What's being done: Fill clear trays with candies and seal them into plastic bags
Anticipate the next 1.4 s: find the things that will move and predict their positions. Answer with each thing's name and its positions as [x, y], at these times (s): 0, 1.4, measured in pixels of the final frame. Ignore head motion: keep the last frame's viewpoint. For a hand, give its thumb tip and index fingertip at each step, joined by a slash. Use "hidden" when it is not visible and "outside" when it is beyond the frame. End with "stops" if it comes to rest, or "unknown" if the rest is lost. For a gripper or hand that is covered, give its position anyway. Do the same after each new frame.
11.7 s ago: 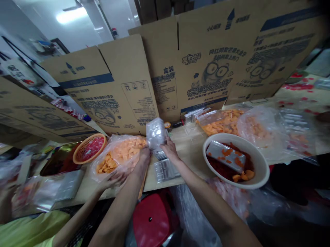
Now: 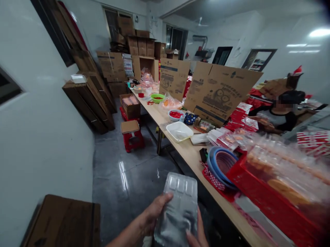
stack of clear plastic trays: [178, 209] [138, 111]
left hand: [174, 191]/[180, 197] [137, 112]/[137, 113]
right hand: [184, 217]/[190, 195] [138, 115]/[144, 113]

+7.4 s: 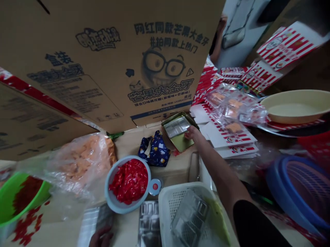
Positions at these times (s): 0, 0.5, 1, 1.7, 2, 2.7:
thin bunch of clear compartment trays: [177, 126] hidden hidden outside outside outside

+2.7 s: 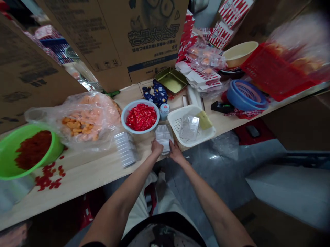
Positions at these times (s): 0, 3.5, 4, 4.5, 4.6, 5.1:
stack of clear plastic trays: [125, 149] [120, 167] [117, 169] [116, 172] [109, 175] [113, 171]
left hand: [162, 147]/[159, 141] [127, 184]/[129, 174] [103, 184]/[107, 177] [94, 190]/[90, 183] [100, 187]/[93, 179] [110, 181]/[105, 168]
right hand: [171, 154]/[169, 141] [127, 174]/[128, 167] unknown

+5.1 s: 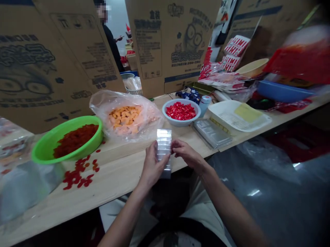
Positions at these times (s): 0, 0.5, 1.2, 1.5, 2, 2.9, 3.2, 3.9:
stack of clear plastic trays: [164, 152] [160, 152] [181, 150] [173, 151] [170, 151] [169, 154] [170, 157] [183, 147]
single clear plastic tray: hidden hidden hidden hidden hidden hidden [151, 160] [122, 168]
left hand: [170, 153]/[159, 141] [165, 162]/[149, 142] [167, 156]/[169, 157] [165, 150]/[166, 149] [165, 152]/[164, 151] [164, 152]/[163, 158] [147, 160]/[144, 166] [134, 174]/[134, 166]
right hand: [172, 151]/[172, 147] [165, 158]/[165, 150] [192, 144]/[182, 144] [178, 146]/[175, 136] [172, 145]/[168, 139] [169, 149]/[167, 136] [164, 159]/[159, 145] [190, 143]/[187, 134]

